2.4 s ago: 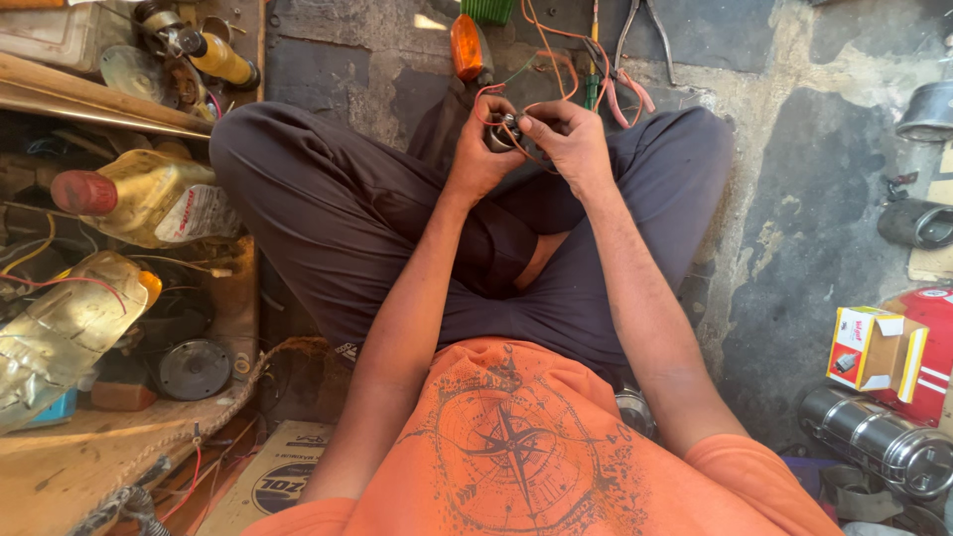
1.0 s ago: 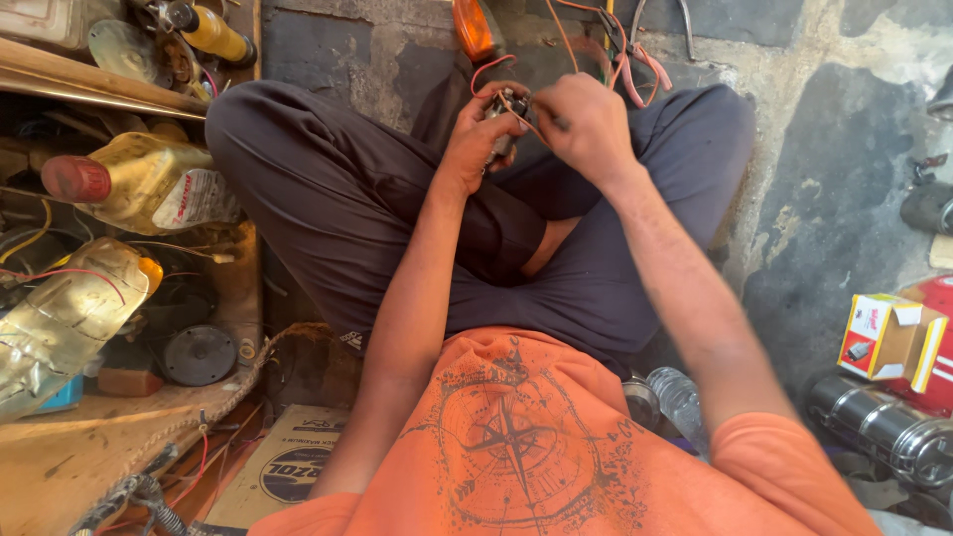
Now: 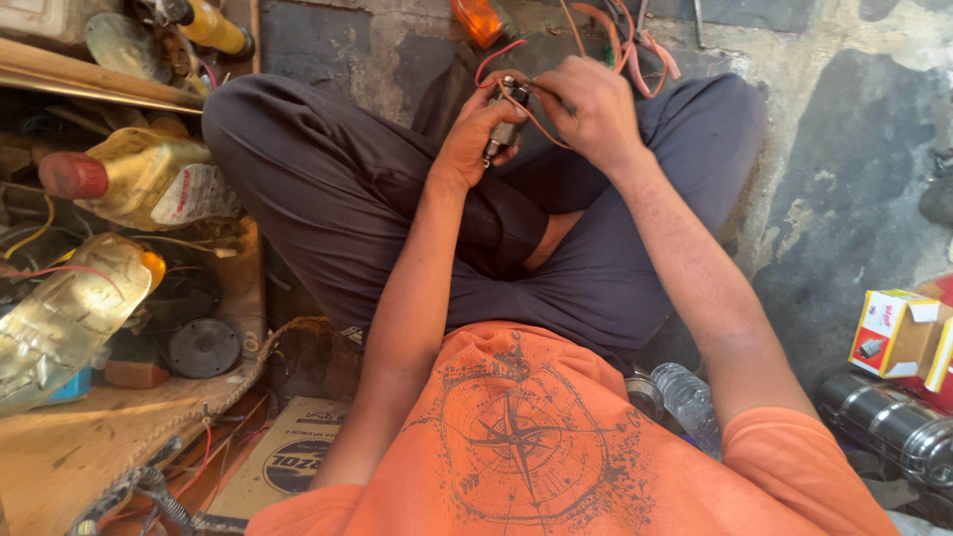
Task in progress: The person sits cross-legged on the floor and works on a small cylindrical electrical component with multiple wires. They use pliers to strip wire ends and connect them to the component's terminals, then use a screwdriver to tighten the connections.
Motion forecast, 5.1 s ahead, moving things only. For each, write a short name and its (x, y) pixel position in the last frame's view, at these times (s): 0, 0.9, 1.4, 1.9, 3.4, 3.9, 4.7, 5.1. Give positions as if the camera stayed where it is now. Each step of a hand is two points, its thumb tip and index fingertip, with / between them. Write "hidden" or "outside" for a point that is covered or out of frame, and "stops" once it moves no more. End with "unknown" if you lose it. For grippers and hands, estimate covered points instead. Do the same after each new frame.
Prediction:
black and silver cylindrical electrical component: (505, 122) (507, 121) (493, 98) (489, 90) (498, 94) (504, 87) (519, 97) (523, 101)
long orange wire: (563, 137) (560, 151) (544, 66) (570, 23) (580, 21) (564, 19) (582, 33) (582, 33)
short red wire: (490, 57) (492, 53) (476, 43) (472, 38) (473, 47) (474, 58) (506, 59) (513, 50)
left hand: (519, 110)/(521, 78) (519, 114)/(526, 82) (515, 96)/(506, 69) (525, 101)/(507, 75) (521, 99)/(500, 77) (529, 98)/(486, 20) (525, 112)/(524, 33) (520, 107)/(524, 39)
right hand: (540, 94)/(541, 84) (539, 90)/(545, 90) (534, 98)/(535, 89) (542, 72)/(549, 68) (538, 99)/(529, 90) (531, 86)/(545, 55) (541, 87)/(548, 80) (531, 92)/(543, 82)

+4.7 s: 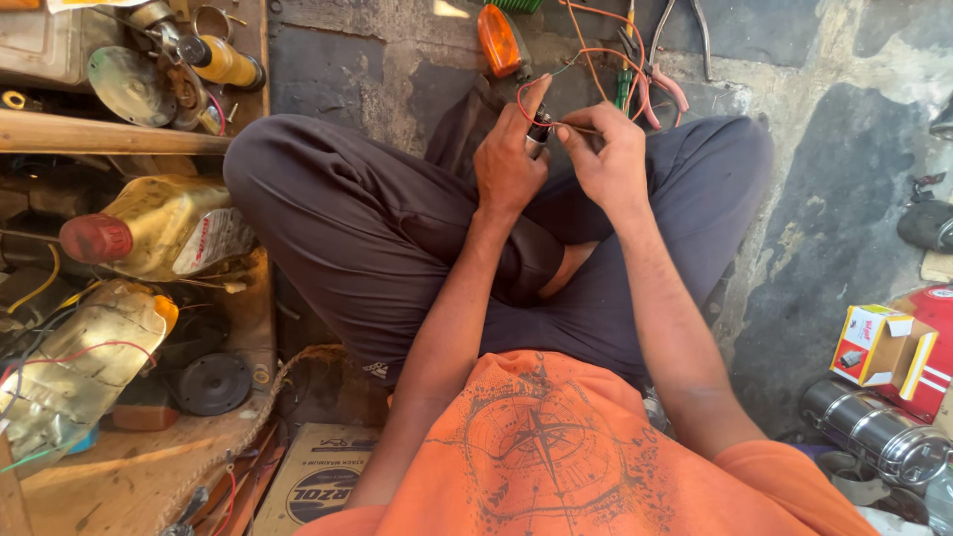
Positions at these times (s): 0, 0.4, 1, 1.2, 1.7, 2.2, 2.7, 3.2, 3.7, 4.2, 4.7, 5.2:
black and silver cylindrical electrical component: (535, 136) (537, 137) (536, 136) (533, 134) (543, 142) (545, 142) (531, 170) (562, 134) (546, 137) (517, 123) (527, 105) (522, 128)
pink-handled needle-nose pliers: (652, 82) (652, 82) (652, 82) (652, 82) (652, 82) (652, 82) (652, 82) (652, 82) (652, 82) (652, 82) (650, 77) (790, 104)
amber turn-signal lamp: (499, 40) (499, 40) (499, 40) (499, 40) (499, 40) (499, 40) (533, 55) (538, 44) stops
long orange wire: (596, 74) (596, 74) (596, 74) (596, 74) (596, 74) (596, 74) (630, 104) (627, 78) stops
short red wire: (521, 98) (527, 87) (557, 76) (551, 81) (571, 77) (563, 81) (591, 51) (567, 61) (527, 78) stops
left hand: (539, 147)/(542, 76) (533, 141)/(540, 79) (543, 151)/(550, 105) (549, 144)/(540, 99) (535, 121)/(542, 105) (536, 117)/(546, 121) (514, 135)/(534, 138) (589, 141)/(589, 83) (562, 139)/(556, 95) (542, 132)/(530, 100) (557, 125)/(537, 72) (559, 145)/(545, 112)
right hand: (559, 128)/(565, 121) (549, 133)/(561, 124) (557, 108)/(564, 109) (556, 116)/(563, 109) (566, 115)/(565, 109) (560, 119)/(568, 110) (632, 28)/(640, 40) (580, 151)/(599, 129) (565, 144)/(576, 144) (673, 86)/(676, 67) (680, 53)/(690, 68) (730, 169)/(753, 115)

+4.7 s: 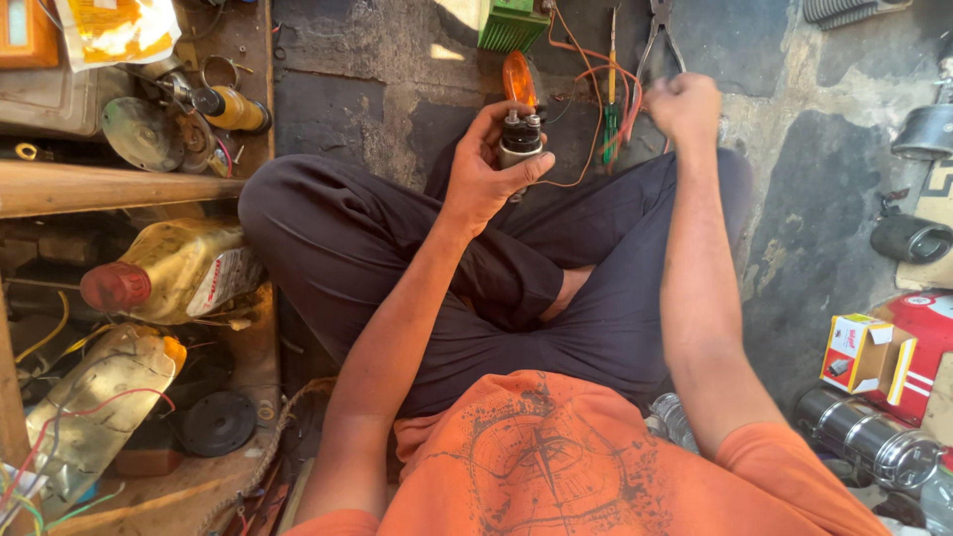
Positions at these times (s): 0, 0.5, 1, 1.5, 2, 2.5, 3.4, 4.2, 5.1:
black and silver cylindrical electrical component: (520, 141) (516, 163) (524, 174) (528, 179) (525, 188) (518, 177) (531, 200) (543, 174) (540, 180)
pink-handled needle-nose pliers: (633, 107) (759, 140) (587, 210) (578, 213) (588, 223) (611, 209) (600, 213) (575, 172) (575, 172)
left hand: (548, 159)/(527, 112) (551, 178)/(537, 149) (541, 177)/(535, 151) (547, 181)/(541, 152) (550, 200)/(540, 152) (537, 193)/(534, 157) (536, 239)/(556, 197) (556, 181)/(548, 145) (555, 192)/(543, 142)
right hand: (659, 85)/(670, 99) (709, 197)/(727, 148) (606, 242)/(601, 226) (592, 255)/(592, 233) (597, 238)/(604, 238) (625, 245)/(612, 219) (619, 219)/(612, 211) (565, 172)/(571, 168) (560, 185)/(558, 174)

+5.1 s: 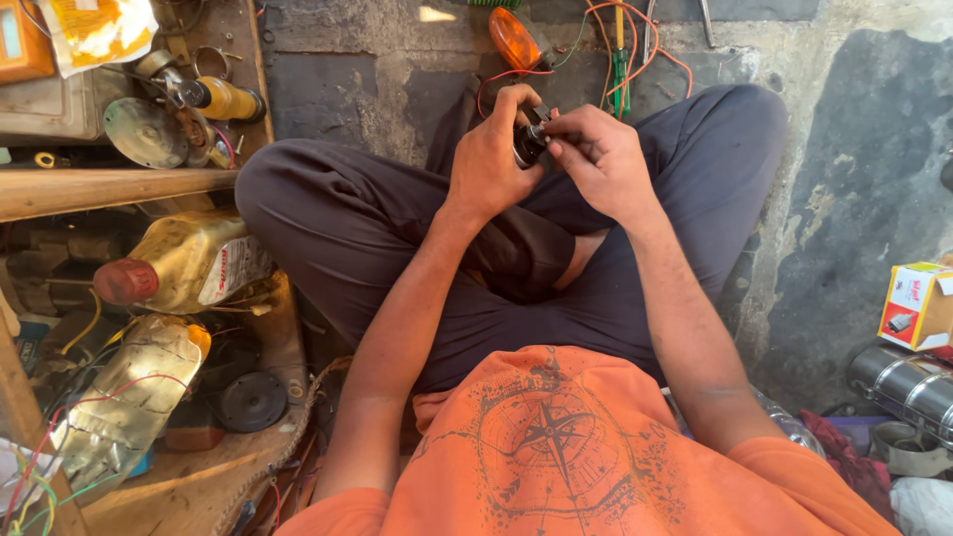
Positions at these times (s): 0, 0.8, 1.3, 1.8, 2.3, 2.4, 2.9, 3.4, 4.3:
black and silver cylindrical electrical component: (530, 141) (531, 145) (528, 138) (534, 145) (498, 131) (488, 128) (479, 124) (467, 122) (499, 158)
pink-handled needle-nose pliers: (548, 122) (548, 122) (548, 122) (548, 122) (548, 122) (548, 122) (529, 123) (633, 119) (489, 215)
left hand: (548, 153)/(529, 100) (541, 157)/(533, 98) (554, 146)/(530, 80) (543, 139)/(546, 80) (532, 134)/(517, 91) (528, 134)/(514, 108) (527, 124)/(499, 102) (515, 124)/(498, 104) (532, 164)/(516, 136)
right hand: (551, 145)/(548, 133) (556, 146)/(553, 133) (556, 141)/(551, 124) (554, 134)/(554, 130) (578, 106)/(599, 100) (562, 109)/(589, 106) (547, 132)/(558, 123) (686, 130)/(675, 115) (595, 188)/(590, 171)

